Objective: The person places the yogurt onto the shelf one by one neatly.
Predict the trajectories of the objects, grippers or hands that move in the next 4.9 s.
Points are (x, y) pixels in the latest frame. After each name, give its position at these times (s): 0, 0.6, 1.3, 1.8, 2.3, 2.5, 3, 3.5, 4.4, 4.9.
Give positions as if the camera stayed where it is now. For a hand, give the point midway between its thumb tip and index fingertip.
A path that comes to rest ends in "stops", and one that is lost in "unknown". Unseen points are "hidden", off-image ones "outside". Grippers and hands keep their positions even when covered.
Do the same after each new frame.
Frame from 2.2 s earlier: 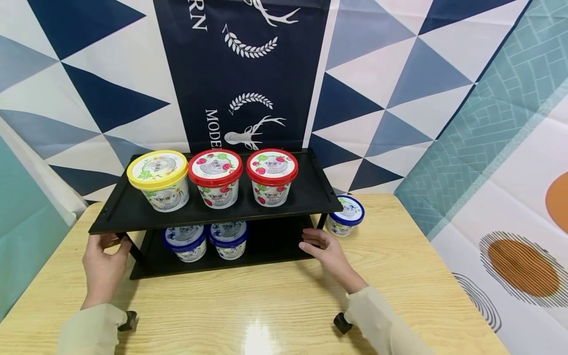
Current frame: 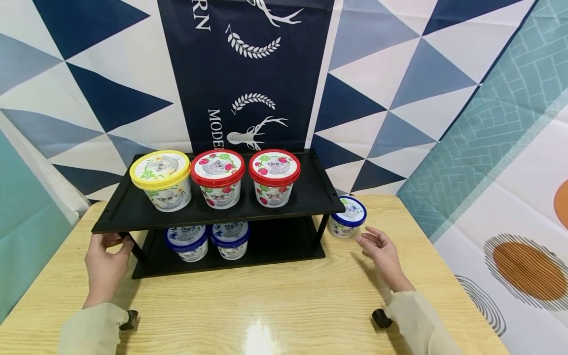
right hand: (372, 231) (372, 227) (370, 223) (366, 221) (360, 219) (358, 217) (358, 217) (358, 216) (359, 218) (362, 221)

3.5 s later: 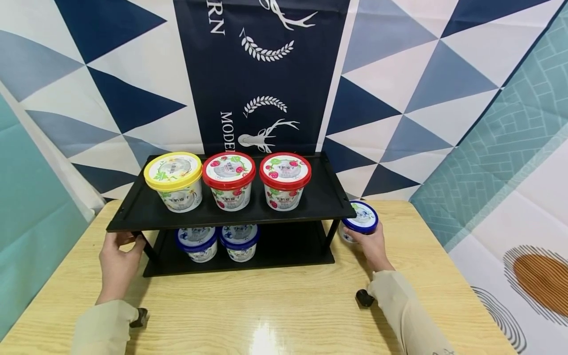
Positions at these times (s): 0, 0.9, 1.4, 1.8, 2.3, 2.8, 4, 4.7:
white yogurt cup with blue lid: (359, 222) (359, 224) (362, 227) (365, 229) (368, 233) (366, 240) (354, 247) (350, 250)
right hand: (369, 221) (371, 224) (374, 227) (376, 230) (379, 234) (378, 241) (366, 248) (362, 251)

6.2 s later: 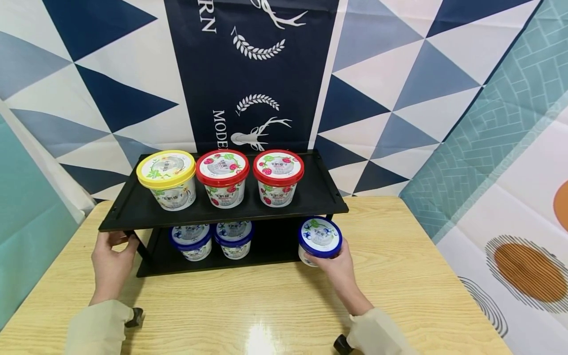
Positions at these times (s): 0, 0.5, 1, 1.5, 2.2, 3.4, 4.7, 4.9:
white yogurt cup with blue lid: (319, 242) (314, 240) (308, 238) (302, 235) (297, 234) (288, 233) (278, 236) (276, 236)
right hand: (329, 242) (323, 240) (317, 236) (312, 232) (307, 231) (298, 229) (288, 231) (286, 231)

